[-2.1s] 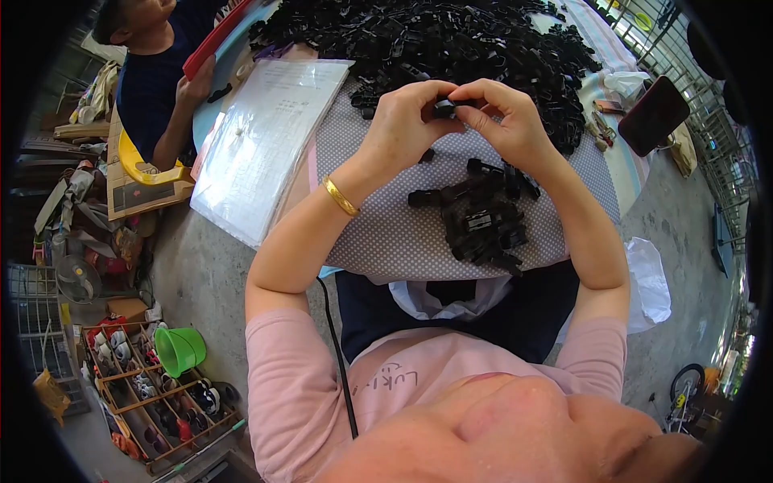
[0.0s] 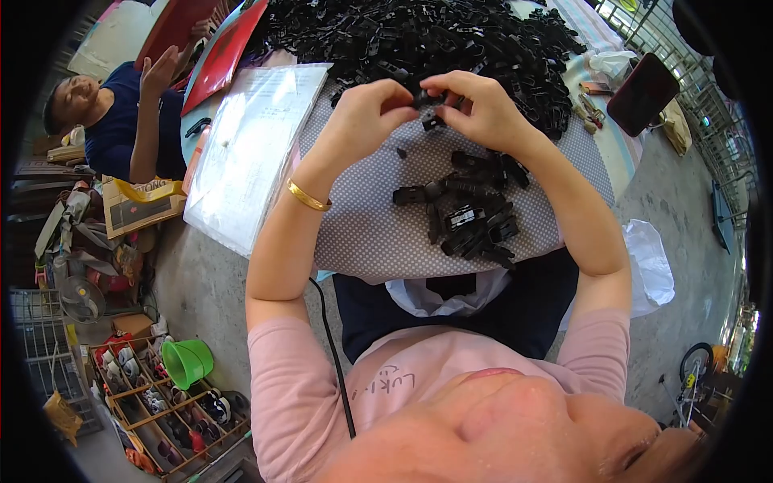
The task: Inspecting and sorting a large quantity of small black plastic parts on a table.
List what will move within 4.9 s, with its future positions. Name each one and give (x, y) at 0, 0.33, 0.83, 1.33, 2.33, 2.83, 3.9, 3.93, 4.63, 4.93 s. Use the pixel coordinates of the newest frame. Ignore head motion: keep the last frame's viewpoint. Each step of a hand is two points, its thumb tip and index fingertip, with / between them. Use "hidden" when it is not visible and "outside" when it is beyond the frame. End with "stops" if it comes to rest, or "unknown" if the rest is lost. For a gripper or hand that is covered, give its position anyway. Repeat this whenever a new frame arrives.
black plastic clip: (432, 99) (447, 80) (435, 83) (441, 88) (464, 141) hidden hidden hidden hidden hidden
black plastic clip: hidden hidden hidden hidden hidden hidden (462, 69) (464, 70) (437, 82) (440, 93)
left hand: (409, 115)/(407, 106) (429, 98)/(432, 89) (418, 90)/(427, 84) (426, 93)/(430, 71) (455, 147)/(463, 130) (468, 129)/(466, 106) (433, 97)/(440, 78) (432, 96)/(440, 76) (434, 100)/(431, 76) (426, 96)/(417, 57)
right hand: (437, 111)/(428, 86) (446, 80)/(440, 74) (453, 74)/(439, 63) (446, 97)/(435, 74) (488, 65)/(487, 66) (485, 110)/(504, 103) (462, 78)/(454, 53) (461, 79)/(453, 57) (454, 87)/(444, 61) (448, 102)/(434, 73)

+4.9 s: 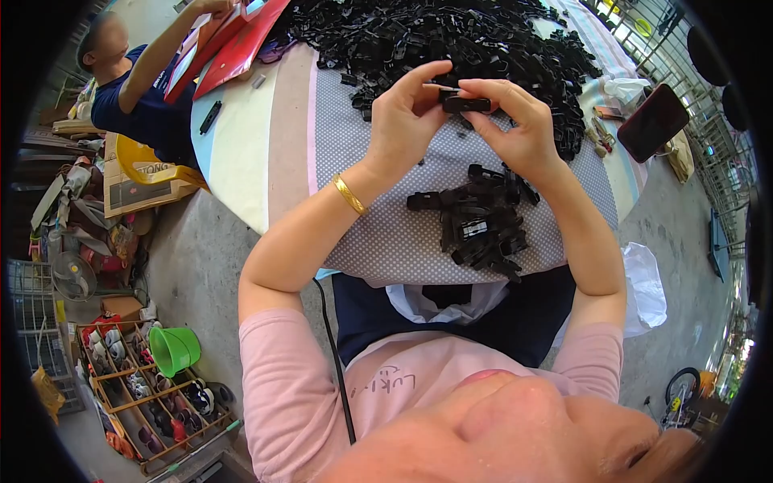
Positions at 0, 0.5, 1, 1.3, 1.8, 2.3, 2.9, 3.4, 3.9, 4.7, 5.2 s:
black plastic clip: (466, 105) (465, 106) (463, 103) (467, 97) (473, 108) (529, 255) stops
black plastic clip: hidden hidden hidden hidden hidden hidden (480, 87) (449, 111) (462, 102) (466, 107) hidden
left hand: (450, 106)/(446, 67) (440, 107)/(455, 77) (451, 109)/(459, 89) (454, 106)/(455, 74) (464, 123)/(468, 93) (452, 124)/(457, 119) (434, 92)/(441, 85) (437, 90)/(446, 89) (453, 105)/(455, 95) (464, 127)/(471, 107) (445, 133)/(444, 122)
right hand: (471, 114)/(462, 84) (471, 113)/(464, 81) (472, 112)/(461, 83) (470, 110)/(464, 77) (504, 80)/(483, 71) (470, 127)/(476, 108) (480, 96)/(473, 76) (460, 120)/(448, 101) (466, 116)/(459, 94) (486, 104)/(474, 86) (458, 133)/(461, 119)

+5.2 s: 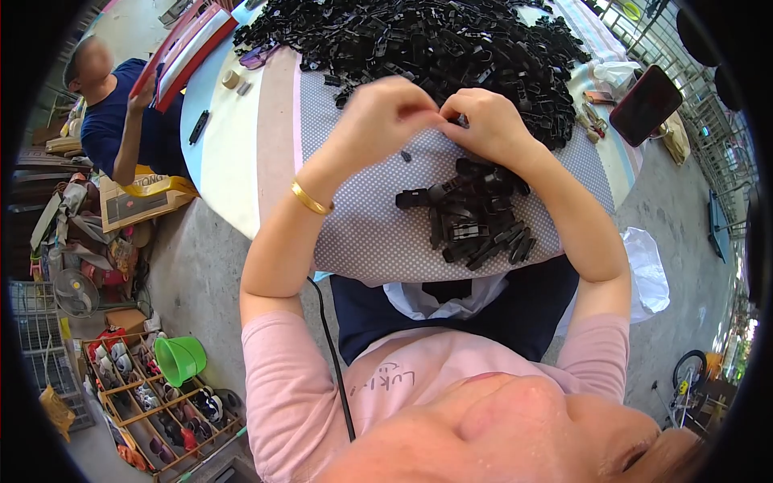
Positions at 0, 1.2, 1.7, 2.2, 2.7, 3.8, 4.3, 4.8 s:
left hand: (430, 128)/(428, 117) (419, 96)/(428, 89) (428, 99)/(431, 80) (435, 105)/(431, 65) (454, 151)/(465, 139) (430, 97)/(428, 74) (435, 100)/(434, 77) (438, 101)/(435, 64)
right hand: (444, 127)/(446, 113) (450, 104)/(441, 82) (448, 107)/(442, 88) (459, 94)/(447, 82) (439, 130)/(421, 115) (448, 92)/(436, 80) (448, 93)/(445, 81) (452, 104)/(446, 77)

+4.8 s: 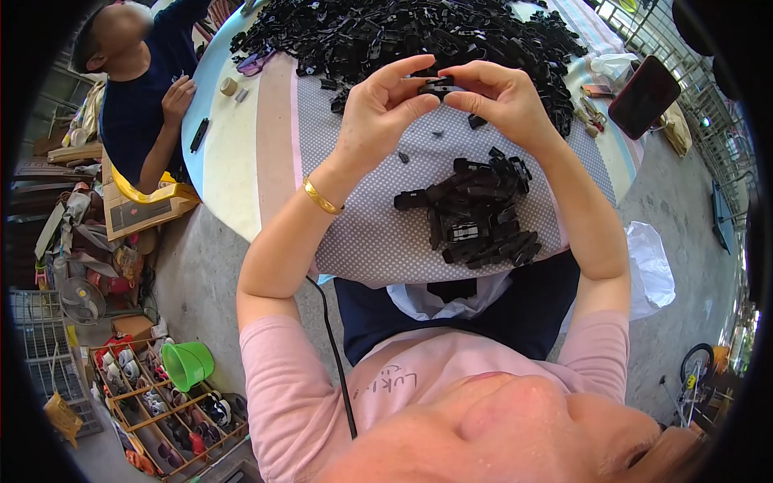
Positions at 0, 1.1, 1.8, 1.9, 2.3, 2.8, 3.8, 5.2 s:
black plastic clip: hidden (464, 83) (447, 96) (445, 94) (447, 101) (449, 97) (450, 94) hidden
left hand: (433, 101)/(429, 63) (434, 111)/(441, 97) (420, 83)/(438, 82) (423, 88)/(439, 86) (418, 90)/(434, 91) (425, 96)/(437, 89) (436, 106)/(439, 84) (417, 87)/(426, 83)
right hand: (447, 103)/(441, 77) (468, 93)/(466, 85) (451, 103)/(441, 85) (451, 102)/(441, 85) (454, 109)/(435, 86) (452, 106)/(434, 79) (448, 109)/(442, 77) (462, 77)/(449, 67)

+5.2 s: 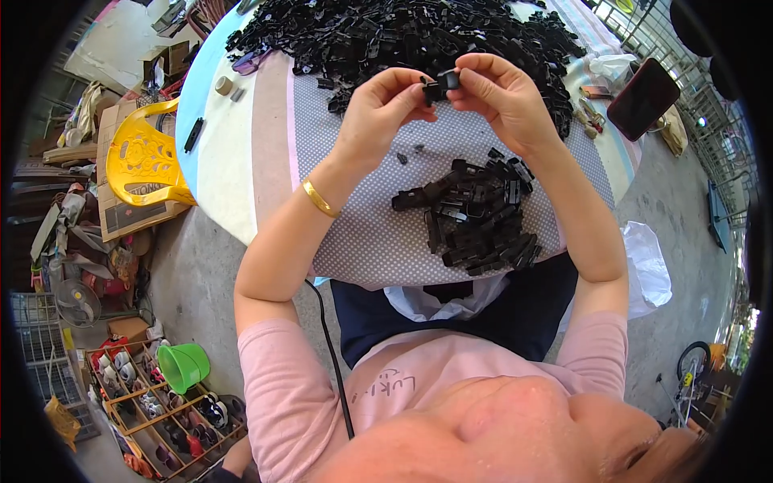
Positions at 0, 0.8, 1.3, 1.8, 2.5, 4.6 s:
black plastic clip: (442, 85) (443, 89) (464, 113) hidden hidden hidden
left hand: (417, 87)/(426, 82) (428, 99)/(425, 69) (449, 129)/(451, 93) (382, 105)/(382, 90) (422, 95)/(429, 85) (422, 112)/(437, 95)
right hand: (463, 77)/(450, 67) (440, 96)/(443, 69) (474, 80)/(459, 67) (472, 112)/(479, 98) (442, 104)/(438, 86) (473, 109)/(457, 94)

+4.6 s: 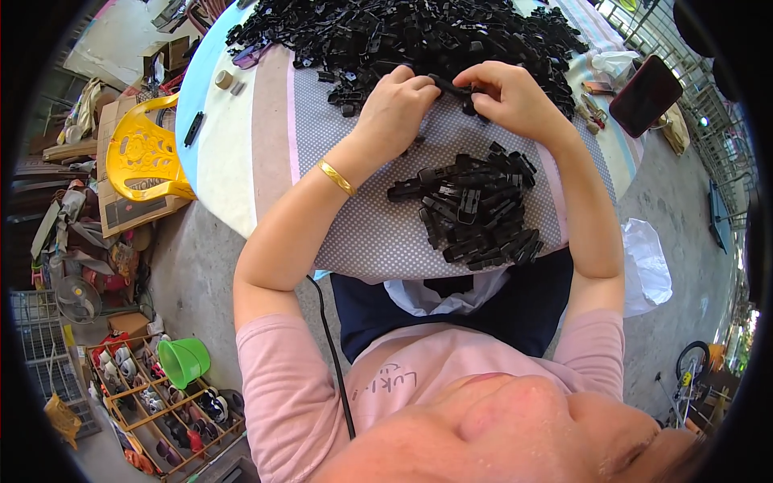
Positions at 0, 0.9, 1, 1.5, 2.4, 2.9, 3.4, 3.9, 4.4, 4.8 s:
black plastic clip: (469, 101) (459, 102) (458, 104) (445, 95) (447, 70) (438, 85) (437, 80) (457, 154) stops
black plastic clip: hidden hidden hidden hidden hidden hidden hidden hidden (469, 110) (448, 90)
left hand: (423, 106)/(439, 89) (401, 88)/(413, 61) (400, 93)/(422, 68) (421, 101)/(417, 84) (414, 77)/(421, 64) (425, 87)/(429, 70) (434, 97)/(431, 60) (437, 126)/(449, 113) (427, 96)/(428, 81) (415, 74)/(426, 74)
right hand: (475, 103)/(459, 88) (465, 104)/(455, 89) (465, 105)/(455, 89) (457, 101)/(440, 82) (465, 63)/(449, 61) (447, 93)/(441, 75) (448, 96)/(445, 73) (476, 112)/(476, 96) (477, 111)/(464, 94) (455, 98)/(442, 76)

